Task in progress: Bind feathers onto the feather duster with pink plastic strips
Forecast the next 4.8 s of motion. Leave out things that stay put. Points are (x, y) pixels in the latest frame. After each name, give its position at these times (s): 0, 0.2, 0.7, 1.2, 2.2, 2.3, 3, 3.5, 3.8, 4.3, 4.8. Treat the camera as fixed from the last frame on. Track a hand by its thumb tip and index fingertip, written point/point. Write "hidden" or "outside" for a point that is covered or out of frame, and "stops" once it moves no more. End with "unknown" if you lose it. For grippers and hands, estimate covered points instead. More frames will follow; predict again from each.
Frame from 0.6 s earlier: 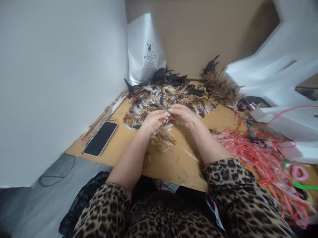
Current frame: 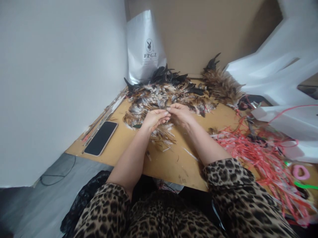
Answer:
left hand: (169, 113)/(168, 113) (169, 113)/(168, 112) (170, 114)/(168, 114) (164, 109)/(163, 110) (163, 109)/(160, 108) (163, 109)/(160, 108) (167, 113)/(166, 112) (165, 110)/(163, 110) (163, 109)/(162, 109) (163, 109)/(162, 110) (167, 113)/(166, 113)
right hand: (167, 109)/(170, 109) (167, 110)/(170, 110) (167, 110)/(171, 110) (171, 117)/(168, 117) (174, 111)/(173, 112) (171, 110)/(171, 112) (168, 107)/(170, 109) (166, 113)/(169, 116) (164, 119)/(170, 122) (171, 109)/(173, 111) (169, 108)/(171, 111)

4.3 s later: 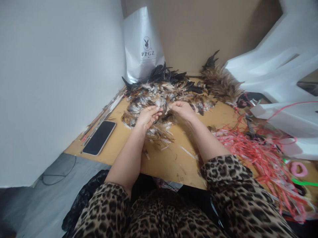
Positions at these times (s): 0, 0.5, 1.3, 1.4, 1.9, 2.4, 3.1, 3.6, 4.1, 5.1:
small bunch of brown feathers: (158, 103) (163, 106) (156, 102) (157, 102) (161, 105) (160, 103) (164, 104) (163, 104) (162, 105) (146, 97)
left hand: (161, 108)/(160, 108) (165, 112)/(164, 112) (159, 107)/(158, 107) (158, 107)/(158, 107) (162, 112)/(161, 110) (163, 108)/(161, 108) (165, 110)/(165, 110) (165, 111)/(165, 111) (167, 111)/(166, 112) (150, 101)/(149, 103)
right hand: (168, 107)/(170, 110) (166, 107)/(169, 109) (168, 116)/(169, 117) (170, 112)/(169, 114) (174, 105)/(171, 105) (176, 101)/(176, 98) (166, 106)/(169, 107) (164, 107)/(167, 109) (165, 107)/(167, 109) (161, 115)/(163, 117)

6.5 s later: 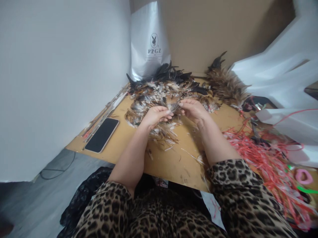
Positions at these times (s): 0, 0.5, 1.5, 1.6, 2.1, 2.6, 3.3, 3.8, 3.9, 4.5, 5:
small bunch of brown feathers: (170, 107) (166, 102) (170, 105) (170, 105) (151, 97) (154, 97) (159, 100) (162, 101) (163, 102) (167, 104) (162, 100)
long dark feather with gray down: hidden hidden hidden hidden hidden hidden (167, 103) (169, 101) (172, 95) (173, 95) (183, 95)
left hand: (171, 112)/(170, 112) (167, 106)/(166, 106) (172, 112)/(172, 112) (173, 113)/(172, 113) (157, 101)/(156, 102) (157, 102)/(157, 102) (162, 104)/(159, 104) (168, 106)/(165, 107) (168, 106)/(166, 108) (172, 110)/(169, 110) (166, 105)/(163, 106)
right hand: (178, 105)/(180, 104) (169, 105)/(171, 107) (170, 108)/(176, 111) (170, 107)/(175, 111) (170, 110)/(171, 111) (164, 97)/(164, 98) (171, 109)/(172, 107) (169, 112)/(169, 115) (172, 107)/(171, 109) (172, 109)/(172, 108) (176, 107)/(178, 109)

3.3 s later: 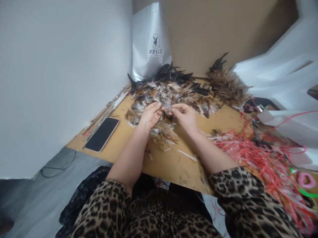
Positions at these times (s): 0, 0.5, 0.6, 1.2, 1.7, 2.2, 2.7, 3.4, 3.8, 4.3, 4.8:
small bunch of brown feathers: (159, 100) (162, 101) (163, 101) (167, 104) (162, 100) (145, 93) (149, 95) (158, 99) (167, 105) (170, 107) (171, 109)
long dark feather with gray down: (167, 103) (169, 101) (172, 95) (173, 95) (184, 96) (161, 76) hidden hidden hidden hidden hidden
left hand: (162, 104)/(159, 104) (168, 105)/(164, 107) (168, 106)/(166, 108) (172, 110)/(169, 110) (166, 104)/(163, 106) (153, 97)/(152, 100) (156, 99)/(154, 101) (162, 103)/(161, 105) (170, 110)/(168, 110) (171, 111)/(171, 112) (173, 113)/(172, 113)
right hand: (171, 109)/(172, 107) (169, 112)/(169, 115) (172, 107)/(171, 109) (172, 109)/(172, 108) (175, 107)/(178, 109) (166, 86)/(166, 84) (172, 102)/(171, 104) (173, 110)/(175, 111) (176, 108)/(178, 109) (175, 110)/(176, 111) (174, 111)/(175, 112)

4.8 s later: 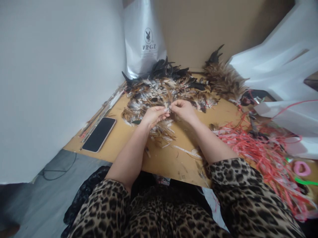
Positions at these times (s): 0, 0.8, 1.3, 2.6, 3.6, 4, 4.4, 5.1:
small bunch of brown feathers: (166, 105) (166, 104) (166, 104) (171, 107) (174, 112) (169, 104) (171, 105) (166, 101)
left hand: (169, 110)/(168, 110) (169, 111)/(168, 111) (169, 111)/(169, 112) (173, 114)/(171, 115) (174, 118)/(171, 120) (169, 109)/(167, 111) (172, 112)/(171, 113) (169, 107)/(168, 108)
right hand: (170, 107)/(171, 108) (169, 108)/(170, 109) (168, 106)/(170, 108) (177, 98)/(178, 98) (187, 94)/(189, 96) (190, 89)/(193, 93) (180, 95)/(183, 98) (170, 105)/(173, 105)

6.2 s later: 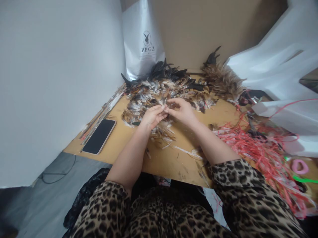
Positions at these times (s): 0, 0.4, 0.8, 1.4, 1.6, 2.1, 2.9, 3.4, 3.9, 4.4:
small bunch of brown feathers: (163, 102) (166, 104) (166, 102) (168, 102) (166, 100) (159, 97) (163, 99) (167, 101) stops
left hand: (166, 107)/(166, 108) (168, 109)/(170, 109) (170, 109)/(171, 111) (172, 110)/(171, 112) (170, 108)/(168, 110) (163, 103)/(162, 105) (165, 105)/(164, 106) (169, 108)/(168, 109) stops
right hand: (166, 110)/(167, 104) (168, 110)/(168, 104) (169, 106)/(169, 108) (166, 105)/(171, 108) (167, 106)/(170, 108) (171, 123)/(168, 123) (174, 104)/(176, 104) (171, 103)/(173, 104) (170, 104)/(172, 106) (181, 98)/(180, 96)

